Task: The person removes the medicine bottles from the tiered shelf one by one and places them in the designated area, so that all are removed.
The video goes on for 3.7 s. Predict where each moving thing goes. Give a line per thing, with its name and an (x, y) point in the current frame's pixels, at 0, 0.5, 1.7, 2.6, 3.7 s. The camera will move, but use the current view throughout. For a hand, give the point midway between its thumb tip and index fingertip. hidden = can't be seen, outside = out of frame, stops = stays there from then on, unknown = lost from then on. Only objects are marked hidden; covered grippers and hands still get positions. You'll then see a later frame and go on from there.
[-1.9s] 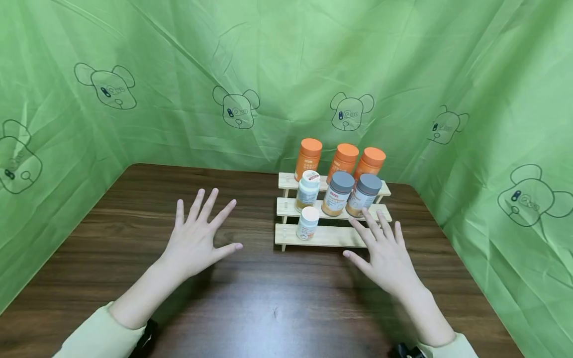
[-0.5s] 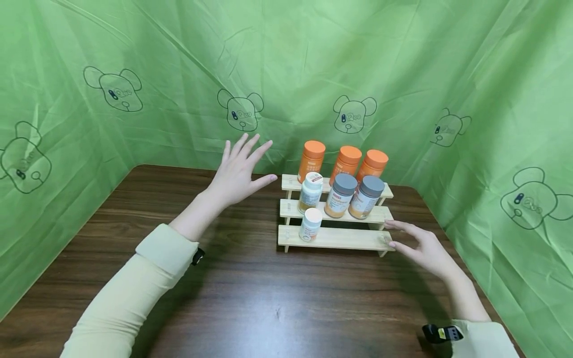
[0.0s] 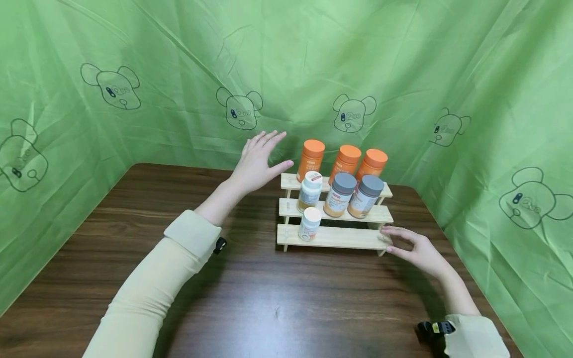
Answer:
orange medicine bottle: (311, 159) (311, 159) (314, 156) (301, 152) (270, 153)
left hand: (288, 147) (301, 145) (313, 143) (301, 136) (268, 138)

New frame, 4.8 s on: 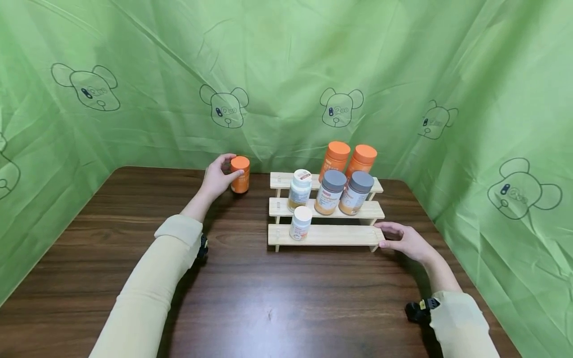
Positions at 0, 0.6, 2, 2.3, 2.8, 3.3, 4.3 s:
left hand: (236, 162) (234, 163) (248, 146) (258, 140) (278, 134) (304, 136) (335, 145)

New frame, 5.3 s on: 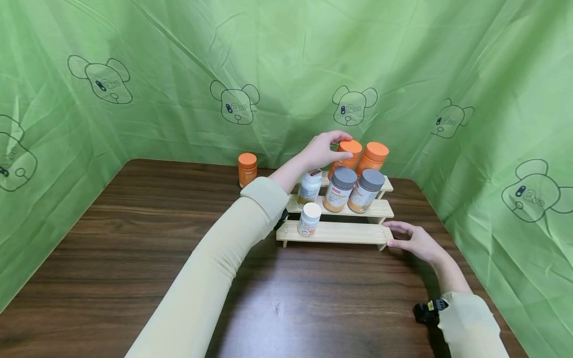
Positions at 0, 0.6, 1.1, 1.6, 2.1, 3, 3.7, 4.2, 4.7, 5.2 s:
orange medicine bottle: (346, 158) (339, 151) (332, 144) (321, 138) (303, 137) (258, 142) (235, 151) (226, 150) (220, 159) (223, 169)
left hand: (353, 146) (346, 136) (339, 127) (326, 119) (304, 118) (254, 125) (230, 134) (214, 133) (212, 143) (217, 155)

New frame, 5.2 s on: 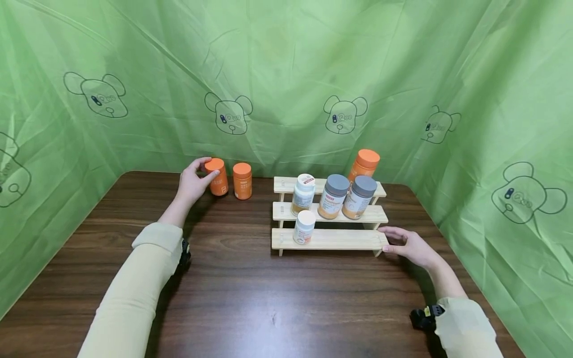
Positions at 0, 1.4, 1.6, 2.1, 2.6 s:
left hand: (211, 164) (223, 153) (229, 151) (254, 143) (283, 133)

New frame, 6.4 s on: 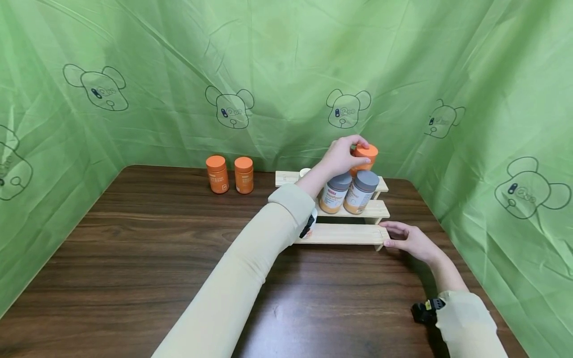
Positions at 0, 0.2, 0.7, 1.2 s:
orange medicine bottle: (364, 161) (363, 160) (357, 154) (344, 144)
left hand: (370, 153) (370, 152) (367, 142) (354, 131)

